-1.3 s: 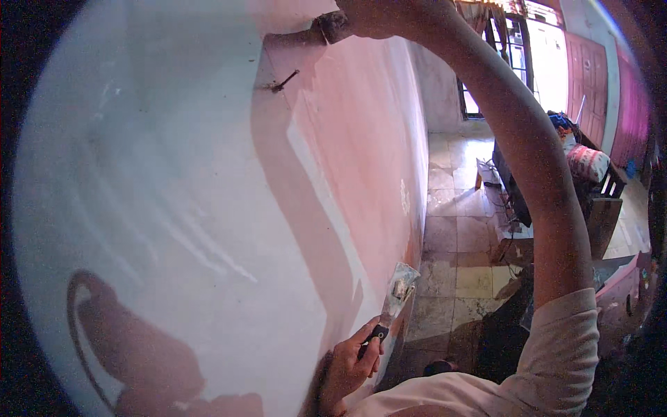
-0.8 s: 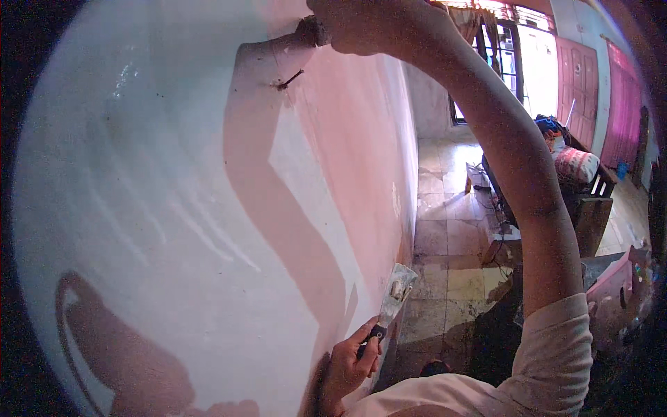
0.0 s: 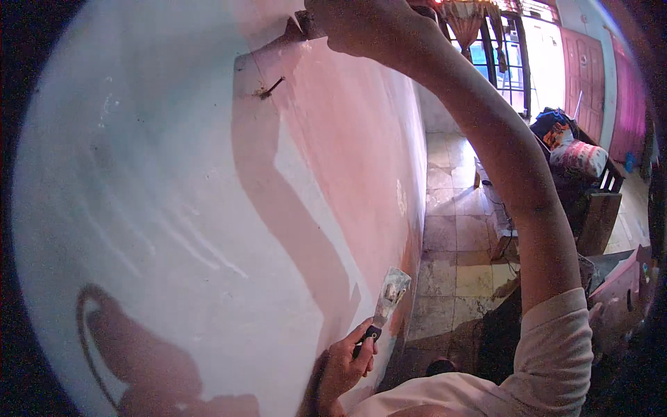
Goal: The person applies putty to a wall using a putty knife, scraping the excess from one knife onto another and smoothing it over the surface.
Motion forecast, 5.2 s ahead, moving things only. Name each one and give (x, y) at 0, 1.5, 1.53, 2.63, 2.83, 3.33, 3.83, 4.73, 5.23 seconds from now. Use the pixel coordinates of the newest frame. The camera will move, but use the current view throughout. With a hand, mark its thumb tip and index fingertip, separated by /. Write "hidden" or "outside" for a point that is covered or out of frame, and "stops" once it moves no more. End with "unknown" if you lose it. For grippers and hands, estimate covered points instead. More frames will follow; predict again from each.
wide putty knife with black handle: (313, 24) (330, 19) (335, 17) (420, 47) (407, 117) (395, 89) (342, 75) (325, 66) (313, 69)
left hand: (372, 337)/(373, 318) (371, 338)/(371, 320) (370, 338)/(371, 319) (370, 339)/(370, 320) (368, 339)/(367, 319) (367, 340)/(365, 321) (367, 341)/(366, 321) (371, 341)/(375, 331) (372, 339)/(377, 332)
right hand: (333, 16)/(334, 12) (356, 7)/(354, 0) (362, 7)/(356, 0) (425, 63)/(409, 34) (413, 120)/(400, 90) (405, 88)/(384, 77) (351, 81)/(338, 63) (334, 83)/(327, 59) (327, 88)/(316, 62)

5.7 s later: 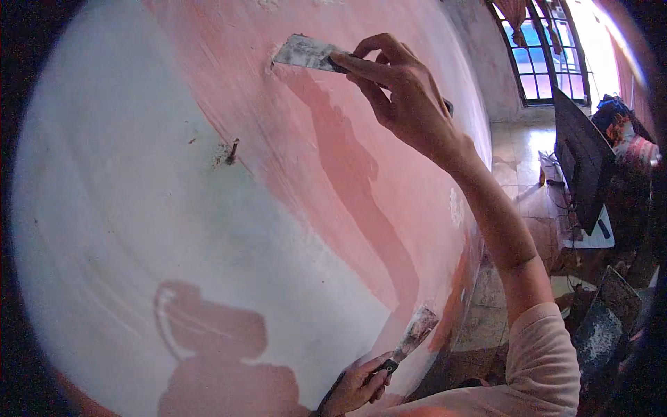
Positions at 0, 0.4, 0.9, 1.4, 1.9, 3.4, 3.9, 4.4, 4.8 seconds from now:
wide putty knife with black handle: (342, 62) (323, 78) (330, 64) (331, 66) (343, 67) (353, 72) (323, 67) (333, 62) (319, 62)
right hand: (357, 73)/(334, 56) (342, 94)/(320, 76) (349, 79)/(323, 59) (353, 82)/(333, 63) (358, 88)/(334, 65) (380, 84)/(347, 63) (348, 92)/(325, 73) (350, 84)/(334, 66) (348, 85)/(315, 65)

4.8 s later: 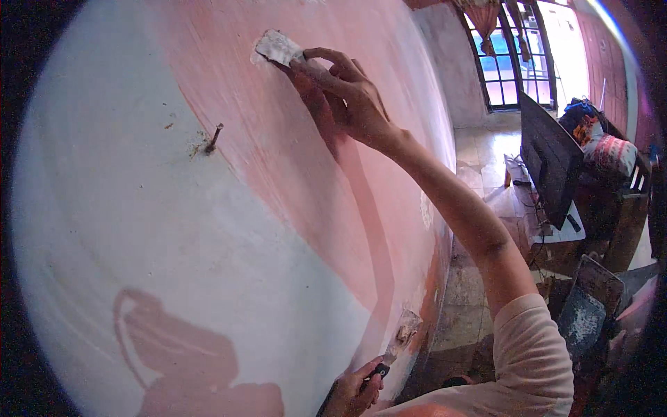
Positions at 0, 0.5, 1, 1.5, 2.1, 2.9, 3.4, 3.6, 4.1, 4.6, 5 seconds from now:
wide putty knife with black handle: (299, 58) (302, 61) (306, 55) (310, 50) (313, 56) (299, 58) (303, 55) (305, 92) (296, 64) (337, 55) (349, 56)
right hand: (326, 84)/(295, 61) (330, 84)/(298, 64) (338, 77)/(302, 57) (341, 87)/(304, 57) (344, 93)/(309, 61) (324, 76)/(291, 60) (328, 78)/(299, 53) (326, 127)/(294, 95) (317, 89)/(291, 71) (358, 76)/(334, 50) (373, 69)/(344, 57)

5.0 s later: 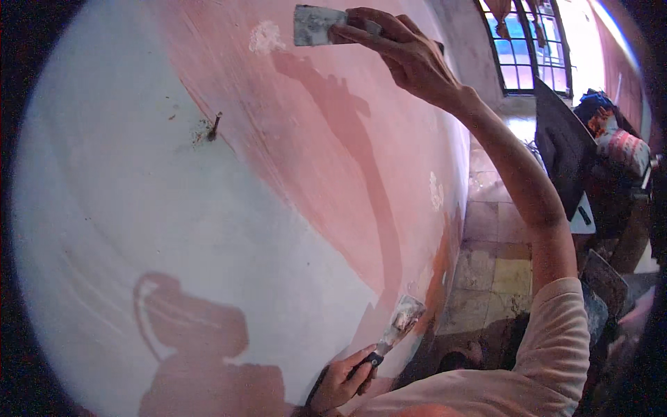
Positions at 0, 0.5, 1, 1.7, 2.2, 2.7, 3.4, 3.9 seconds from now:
wide putty knife with black handle: (354, 29) (338, 48) (305, 37) (298, 18) (355, 5) (475, 142) (456, 279) (496, 297)
putty-coated knife with black logo handle: (384, 348) (305, 357) (298, 366) (287, 367) (278, 378) (254, 396) (395, 308) (446, 274)
left hand: (372, 361)/(379, 346) (296, 382)/(281, 366) (273, 375)/(267, 374) (268, 368)/(266, 370) (272, 378)/(269, 382) (248, 399)/(244, 389) (383, 317)/(376, 305) (444, 273)/(449, 275)
right hand: (381, 43)/(348, 30) (343, 57)/(327, 44) (315, 40)/(297, 37) (307, 25)/(287, 21) (361, 14)/(345, 6) (478, 136)/(471, 138) (455, 276)/(450, 280) (498, 291)/(493, 294)

